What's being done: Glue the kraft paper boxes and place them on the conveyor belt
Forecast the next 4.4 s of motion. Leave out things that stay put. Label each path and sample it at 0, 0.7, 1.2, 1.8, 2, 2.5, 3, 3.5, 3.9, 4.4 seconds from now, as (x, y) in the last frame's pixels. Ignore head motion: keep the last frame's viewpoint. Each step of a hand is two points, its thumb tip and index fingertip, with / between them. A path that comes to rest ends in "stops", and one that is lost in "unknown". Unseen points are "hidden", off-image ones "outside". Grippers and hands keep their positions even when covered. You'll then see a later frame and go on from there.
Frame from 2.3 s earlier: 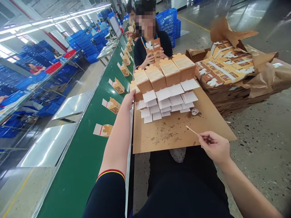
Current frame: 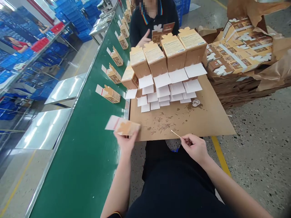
thin glue swab stick: (176, 134) (181, 125) (183, 124) (173, 131) (162, 131) (161, 133) (171, 132) (176, 129) (184, 125) (181, 124)
kraft paper box: (125, 127) (99, 107) stops
kraft paper box: (130, 78) (130, 78) (130, 78) (129, 113) (138, 119) (138, 121) (147, 125) (105, 127) (95, 122) (95, 122)
left hand: (137, 130)/(121, 128) (106, 85)/(106, 85) (121, 75)/(124, 82) (134, 119)/(131, 113) (146, 125)/(139, 121) (148, 127)/(138, 121) (155, 133)/(142, 128) (122, 128)/(106, 130) (106, 133)/(85, 139) (130, 70)/(130, 75)
right hand: (180, 138)/(182, 143) (184, 129)/(186, 133) (186, 128)/(187, 132) (179, 135)/(179, 139) (167, 134)/(168, 139) (165, 136)/(167, 141) (176, 135)/(177, 140) (179, 132)/(181, 138) (186, 129)/(188, 134) (184, 128)/(186, 132)

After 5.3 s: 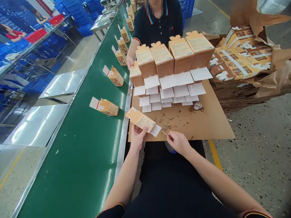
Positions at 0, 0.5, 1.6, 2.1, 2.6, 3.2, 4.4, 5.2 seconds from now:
thin glue swab stick: (164, 133) (164, 132) (176, 128) (181, 124) (182, 127) (164, 137) (178, 131) (178, 130)
kraft paper box: (141, 121) (143, 123) (101, 125) (120, 63) stops
kraft paper box: (136, 74) (136, 74) (136, 74) (136, 74) (117, 88) (141, 122) (106, 128) (115, 93)
left hand: (147, 126)/(140, 122) (151, 130)/(140, 123) (112, 131)/(90, 131) (128, 70)/(128, 77) (122, 97)/(123, 94) (147, 128)/(140, 124) (120, 130)/(101, 131) (132, 70)/(131, 75)
right hand: (169, 136)/(170, 141) (169, 135)/(170, 140) (180, 132)/(181, 137) (184, 127)/(185, 132) (185, 132)/(186, 136) (169, 141)/(170, 146) (181, 135)/(182, 140) (181, 133)/(182, 138)

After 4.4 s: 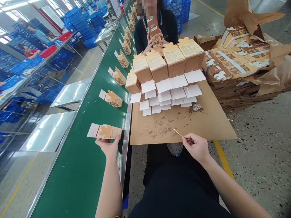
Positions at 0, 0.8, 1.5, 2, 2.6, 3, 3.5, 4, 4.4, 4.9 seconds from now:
thin glue swab stick: (178, 133) (178, 131) (166, 137) (166, 140) (177, 138) (198, 120) (202, 108) (203, 109) (203, 108) (167, 135)
kraft paper box: (108, 132) (113, 99) stops
kraft paper box: (133, 82) (134, 82) (144, 122) (146, 122) (154, 129) (108, 132) (101, 117) stops
kraft paper box: hidden hidden hidden (134, 78) (134, 78) (134, 78) (134, 78) (132, 76) (116, 110) (144, 126)
left hand: (123, 133)/(105, 135) (131, 76)/(131, 81) (150, 128)/(143, 123) (152, 128)/(143, 124) (161, 136)/(150, 131) (121, 133)/(104, 135) unknown
right hand: (182, 137)/(183, 142) (181, 135)/(183, 140) (171, 140)/(173, 145) (170, 142)/(172, 148) (181, 141)/(182, 147) (201, 125)/(201, 128) (206, 111)/(206, 115) (207, 110)/(206, 114) (208, 110)/(207, 113) (172, 138)/(172, 143)

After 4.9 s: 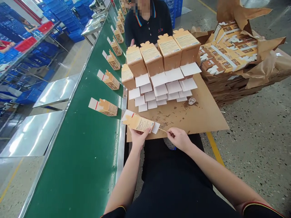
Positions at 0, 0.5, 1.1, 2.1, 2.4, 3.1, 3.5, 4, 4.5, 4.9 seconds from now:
thin glue swab stick: (164, 130) (167, 127) (176, 129) (184, 123) (188, 124) (161, 135) (163, 131) (171, 133) (175, 131) (182, 125)
kraft paper box: (140, 122) (146, 123) (125, 125) (112, 62) stops
kraft paper box: (128, 77) (128, 77) (128, 77) (128, 76) (118, 91) (136, 124) (138, 124) (147, 128) (96, 130) (91, 121)
left hand: (150, 127)/(136, 121) (154, 129)/(141, 123) (135, 129)/(123, 125) (131, 73)/(128, 77) (123, 100)/(120, 95) (144, 127)/(134, 126) (148, 129)/(135, 127) (156, 134)/(145, 130) (114, 128)/(98, 131) (96, 130)/(82, 132)
right hand: (168, 133)/(169, 137) (171, 131)/(171, 136) (180, 131)/(181, 137) (188, 126)/(189, 131) (193, 128)/(193, 133) (166, 138)/(167, 143) (168, 134)/(169, 139) (176, 136)/(177, 141) (179, 134)/(180, 139) (185, 128)/(187, 133)

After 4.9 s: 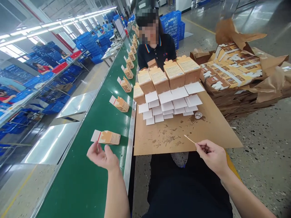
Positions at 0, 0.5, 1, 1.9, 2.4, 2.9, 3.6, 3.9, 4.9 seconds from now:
thin glue swab stick: (190, 140) (188, 137) (204, 117) (169, 150) (179, 141) (182, 142) (185, 134) (184, 136) (167, 148)
kraft paper box: (139, 94) (139, 92) (137, 129) (147, 133) (156, 138) (142, 138) (120, 111) stops
kraft paper box: hidden hidden hidden (139, 94) (139, 94) (139, 94) (139, 94) (140, 100) (146, 134)
left hand: (107, 141)/(96, 143) (141, 91)/(139, 93) (138, 133)/(135, 125) (152, 138)/(144, 134) (163, 146)/(153, 137) (153, 144)/(142, 138) (114, 111)/(115, 110) unknown
right hand: (194, 143)/(196, 149) (193, 141)/(194, 146) (206, 121)/(208, 123) (174, 152)/(176, 157) (184, 145)/(185, 149) (186, 145)/(186, 150) (190, 139)/(191, 143) (188, 139)/(189, 144) (173, 151)/(175, 157)

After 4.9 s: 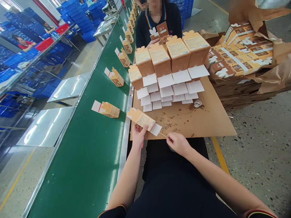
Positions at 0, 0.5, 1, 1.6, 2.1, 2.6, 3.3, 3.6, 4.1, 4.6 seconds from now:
thin glue swab stick: (163, 134) (170, 129) (176, 131) (179, 127) (184, 125) (187, 124) (164, 135) (163, 137) (174, 133) (179, 132)
kraft paper box: (142, 120) (148, 123) (154, 125) (112, 101) stops
kraft paper box: hidden hidden hidden hidden (129, 68) (115, 68) (142, 122) (142, 123) (150, 129) (105, 128)
left hand: (147, 124)/(140, 123) (156, 131)/(145, 124) (157, 133)/(147, 125) (107, 134)/(89, 135) (93, 72)/(99, 78) (112, 70)/(115, 73) (147, 127)/(140, 123) (149, 128)/(140, 124) (158, 134)/(145, 130) (119, 129)/(101, 132)
right hand: (168, 137)/(170, 143) (175, 132)/(175, 136) (180, 134)/(181, 139) (183, 130)/(184, 135) (188, 129)/(189, 133) (192, 129)/(192, 134) (169, 138)/(170, 143) (168, 139)/(170, 145) (179, 137)/(179, 142) (184, 136)/(184, 141)

